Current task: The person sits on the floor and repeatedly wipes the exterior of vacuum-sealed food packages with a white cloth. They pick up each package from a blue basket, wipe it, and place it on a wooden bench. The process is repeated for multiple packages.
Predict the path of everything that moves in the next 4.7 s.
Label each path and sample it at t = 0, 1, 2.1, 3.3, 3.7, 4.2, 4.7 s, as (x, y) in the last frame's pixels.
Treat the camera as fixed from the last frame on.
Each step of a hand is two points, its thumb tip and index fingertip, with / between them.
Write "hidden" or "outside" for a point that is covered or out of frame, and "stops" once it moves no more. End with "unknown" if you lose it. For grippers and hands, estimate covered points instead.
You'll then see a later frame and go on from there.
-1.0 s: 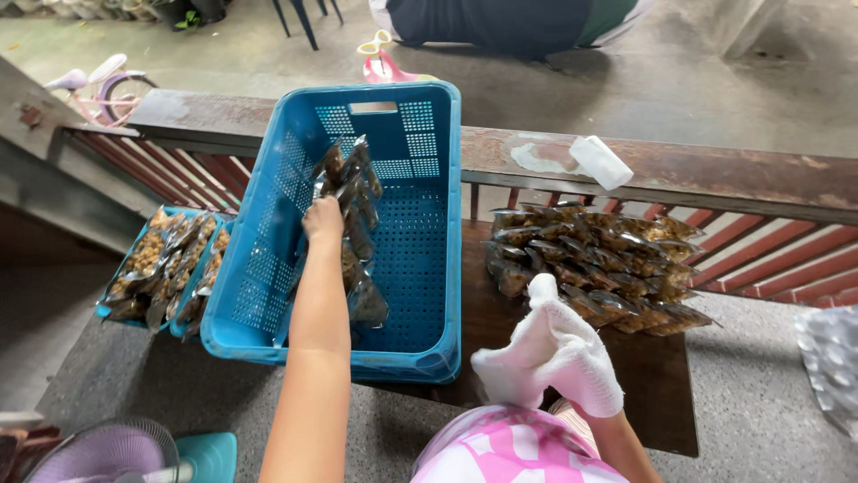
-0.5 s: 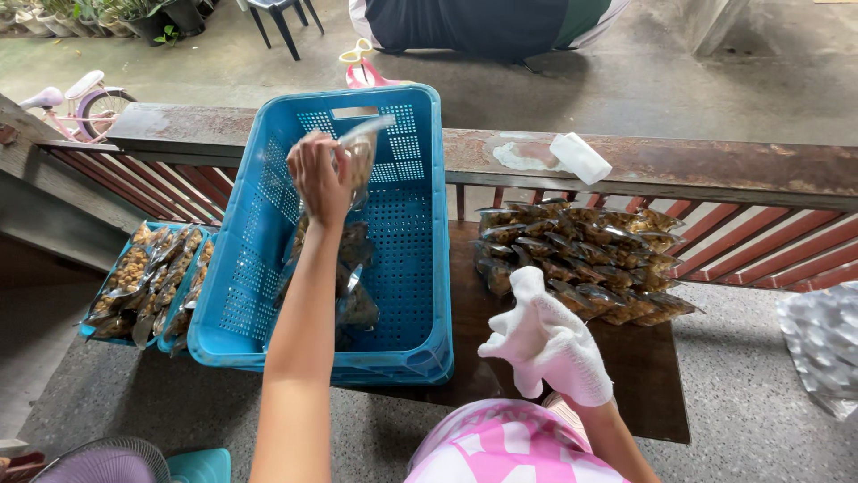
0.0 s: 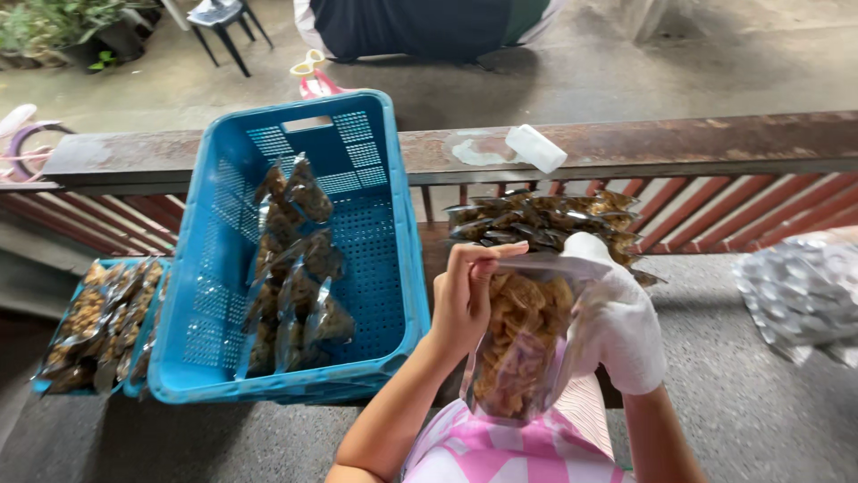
clear pouch of golden-brown snacks: (520, 338) (565, 383) (545, 348) (547, 307) (595, 269) (583, 259) (548, 255)
white cloth: (613, 319) (648, 320) (631, 314) (607, 325) (595, 333) (611, 277) (595, 266)
left hand: (483, 261)/(485, 257) (590, 317)/(593, 297) (554, 269)/(571, 258) (529, 226)/(537, 224) (583, 259)/(564, 231) (568, 292)/(575, 252) (511, 282)/(541, 257)
right hand: (586, 299)/(570, 270) (626, 340)/(633, 310) (615, 334)/(606, 275) (593, 306)/(606, 284) (584, 298)/(616, 266) (583, 261)/(607, 232) (563, 264)/(573, 232)

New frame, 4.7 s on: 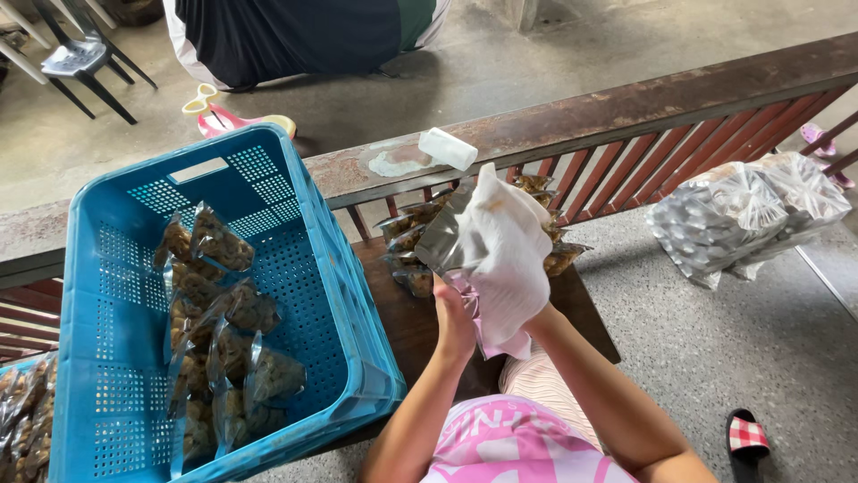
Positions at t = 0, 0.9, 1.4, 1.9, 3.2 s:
clear pouch of golden-brown snacks: (463, 255) (445, 257) (456, 264) (438, 300) hidden
white cloth: (507, 258) (498, 328) (485, 314) (466, 302) (409, 277)
left hand: (432, 290)/(460, 256) (399, 253)/(427, 225) (450, 258)/(437, 247) (425, 299)/(428, 283) (298, 249)/(308, 239)
right hand: (477, 262)/(481, 228) (486, 323)/(479, 299) (467, 302)/(466, 279) (448, 293)/(445, 279) (425, 291)/(404, 280)

